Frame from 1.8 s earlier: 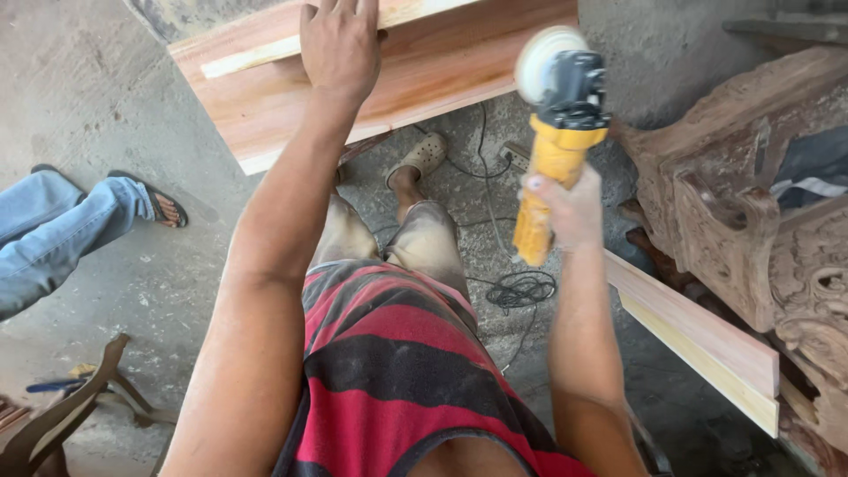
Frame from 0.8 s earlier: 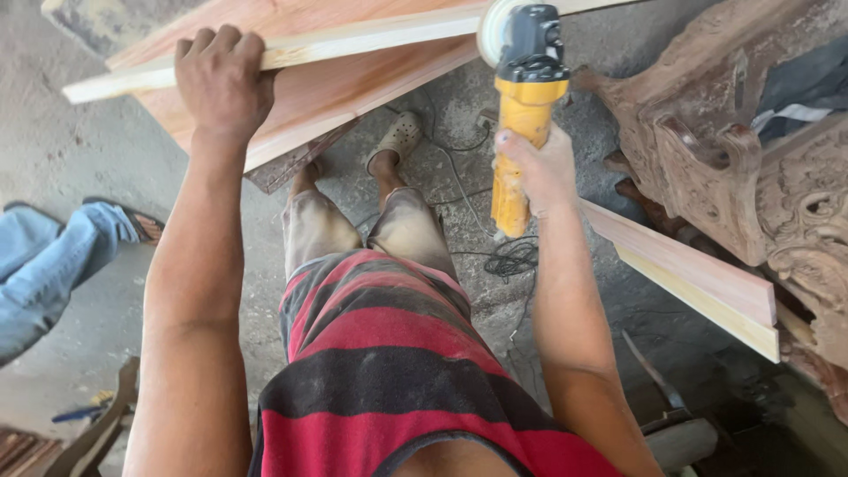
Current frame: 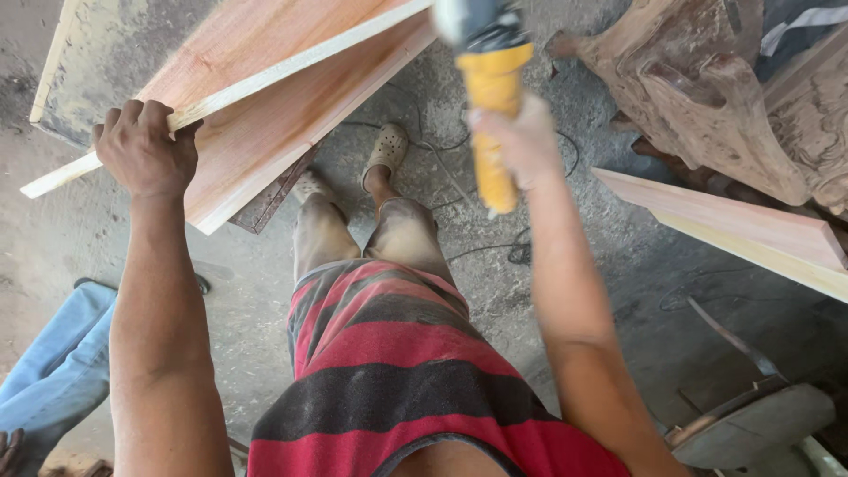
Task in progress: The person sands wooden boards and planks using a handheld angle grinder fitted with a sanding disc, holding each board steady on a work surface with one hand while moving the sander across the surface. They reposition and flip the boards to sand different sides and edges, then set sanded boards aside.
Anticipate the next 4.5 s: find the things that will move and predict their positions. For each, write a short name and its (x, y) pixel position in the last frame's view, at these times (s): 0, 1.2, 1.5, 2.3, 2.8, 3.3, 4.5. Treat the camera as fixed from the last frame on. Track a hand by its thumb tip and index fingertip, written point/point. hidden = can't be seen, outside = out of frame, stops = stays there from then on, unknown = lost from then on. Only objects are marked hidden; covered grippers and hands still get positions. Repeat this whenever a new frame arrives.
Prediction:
yellow angle grinder with sanding disc: (492, 80) (493, 224) (483, 222) (303, 165) (195, 163) (192, 171) (311, 112)
pale yellowish wooden board: (278, 73) (341, 115) (338, 116) (218, 72) outside outside (247, 51)
left hand: (186, 135)/(164, 137) (334, 171)/(339, 134) (317, 178)/(331, 139) (162, 147)/(144, 133) (185, 116)/(167, 103) (181, 115)/(162, 101) (205, 99)/(204, 101)
right hand: (477, 119)/(481, 99) (477, 252)/(479, 235) (461, 253)/(462, 233) (300, 219)/(307, 190) (209, 216)/(214, 186) (201, 219)/(209, 189) (307, 160)/(317, 131)

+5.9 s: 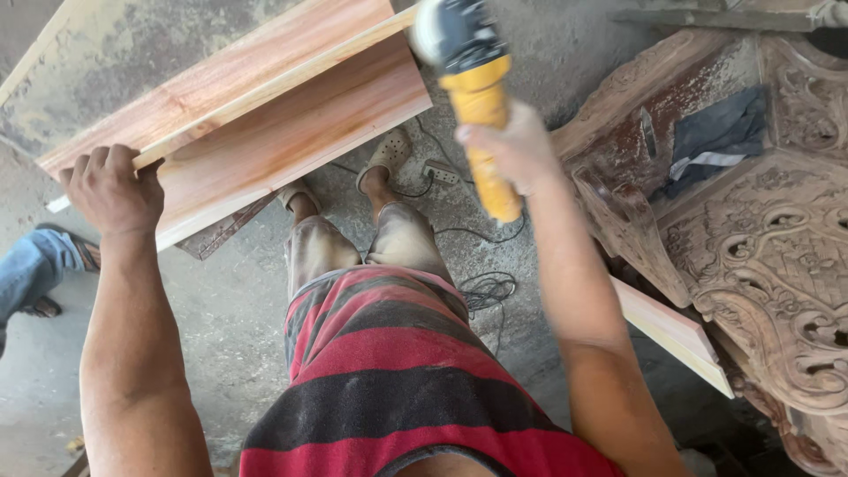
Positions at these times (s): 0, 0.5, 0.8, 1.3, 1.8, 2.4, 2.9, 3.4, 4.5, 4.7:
yellow angle grinder with sanding disc: (477, 90) (572, 42) (486, 86) (622, 58) (346, 40) (273, 30) (569, 202) (489, 113) (341, 65) (335, 69)
pale yellowish wooden board: (278, 86) (282, 87) (273, 90) (260, 97) (275, 83) (245, 99) (241, 80) (222, 108) (202, 127) (193, 119)
left hand: (143, 172)/(132, 181) (139, 185)/(135, 186) (131, 182)/(129, 183) (144, 174)/(134, 175) (288, 165)/(247, 107) (272, 173)/(245, 123) (228, 99)/(215, 95) (181, 215)/(165, 197) (177, 239)/(163, 228) (170, 230)/(150, 214)
right hand: (464, 135)/(470, 106) (544, 75)/(541, 69) (472, 129)/(476, 110) (591, 93)/(585, 81) (329, 73)/(341, 61) (255, 48)/(273, 39) (533, 240)/(531, 186) (491, 147)/(464, 111) (352, 83)/(348, 24) (356, 103)/(344, 40)

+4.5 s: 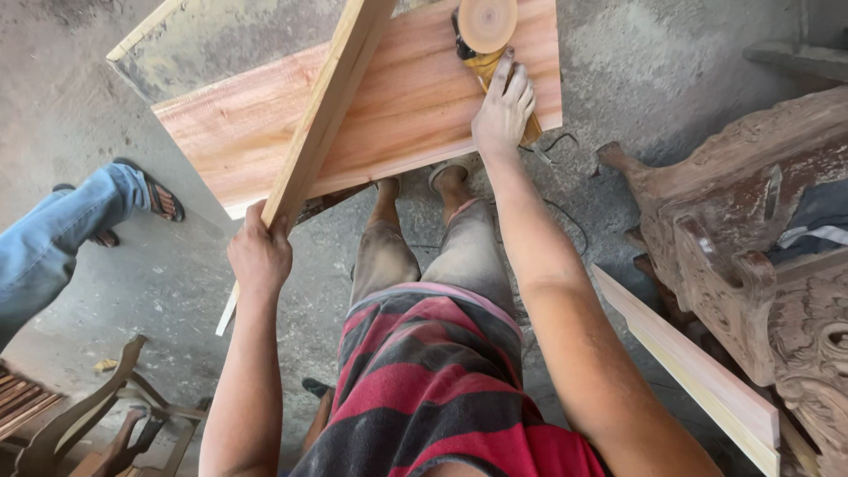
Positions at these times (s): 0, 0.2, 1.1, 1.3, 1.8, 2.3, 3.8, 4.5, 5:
yellow angle grinder with sanding disc: (493, 69) (484, 72) (504, 108) stops
pale yellowish wooden board: (329, 106) (330, 95) (231, 50) (283, 59) (464, 196) (504, 287) (588, 434) (626, 411) (647, 354)
left hand: (281, 217)/(269, 203) (279, 208)/(264, 188) (221, 198)/(225, 173) (245, 227)/(254, 205) (393, 319)/(406, 297) (481, 326)/(488, 301) (587, 420)/(600, 413) (565, 348)/(565, 327) (515, 380)/(511, 358)
right hand: (491, 88)/(515, 27) (488, 110)/(502, 42) (483, 343)/(504, 342) (476, 321)/(487, 307) (496, 380)/(512, 370) (574, 454)/(576, 426) outside outside (695, 420)/(707, 424)

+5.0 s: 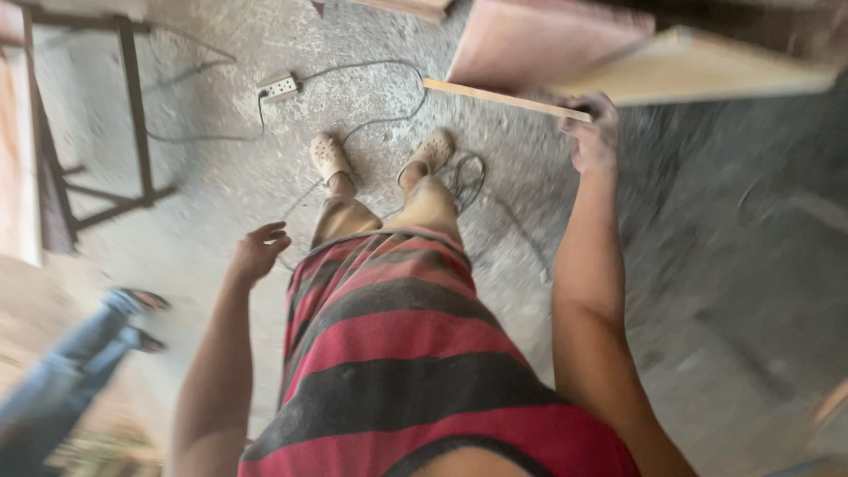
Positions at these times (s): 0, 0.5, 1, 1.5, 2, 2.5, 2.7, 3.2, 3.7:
yellow angle grinder with sanding disc: outside outside outside outside outside outside outside (4, 71) (48, 73)
pale yellowish wooden board: (510, 101) (523, 57) stops
wide pinkish wooden board: (13, 159) (13, 159) (13, 159) (13, 159) (13, 159) (9, 125) (39, 128) (41, 114) (6, 98)
left hand: (288, 241)/(282, 225) (277, 244)/(274, 221) (208, 265)/(202, 254) (185, 257)/(174, 249) (11, 237)/(4, 242) (46, 211)/(14, 241) (62, 215)/(34, 242) (39, 191)/(2, 203) (1, 126)/outside
right hand: (561, 111)/(575, 99) (616, 73)/(666, 34) (380, 169)/(387, 150) (217, 55)/(219, 31) outside (10, 53)/outside (20, 42)/outside (6, 114)/(34, 86) (48, 112)/(73, 89)

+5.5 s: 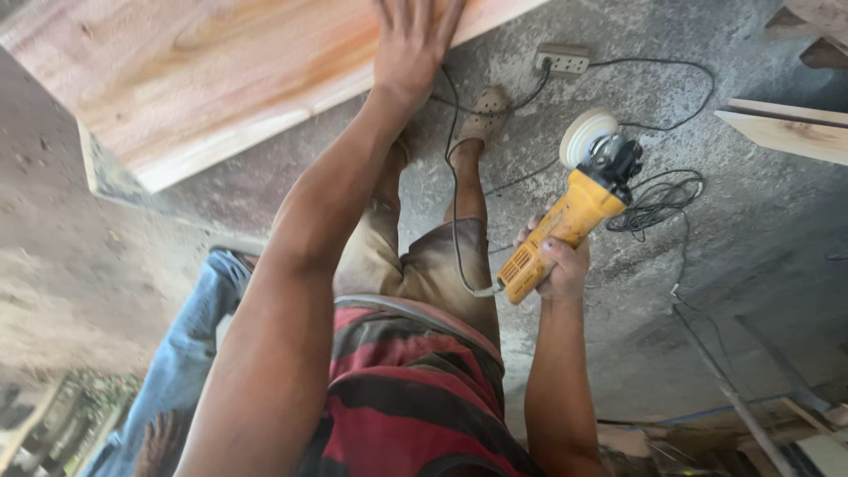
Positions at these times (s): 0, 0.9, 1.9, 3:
yellow angle grinder with sanding disc: (586, 205) (549, 187) (568, 101) (695, 83)
right hand: (548, 243)/(552, 207) (501, 240)/(521, 186) (507, 176)/(533, 118) (616, 161)/(641, 104)

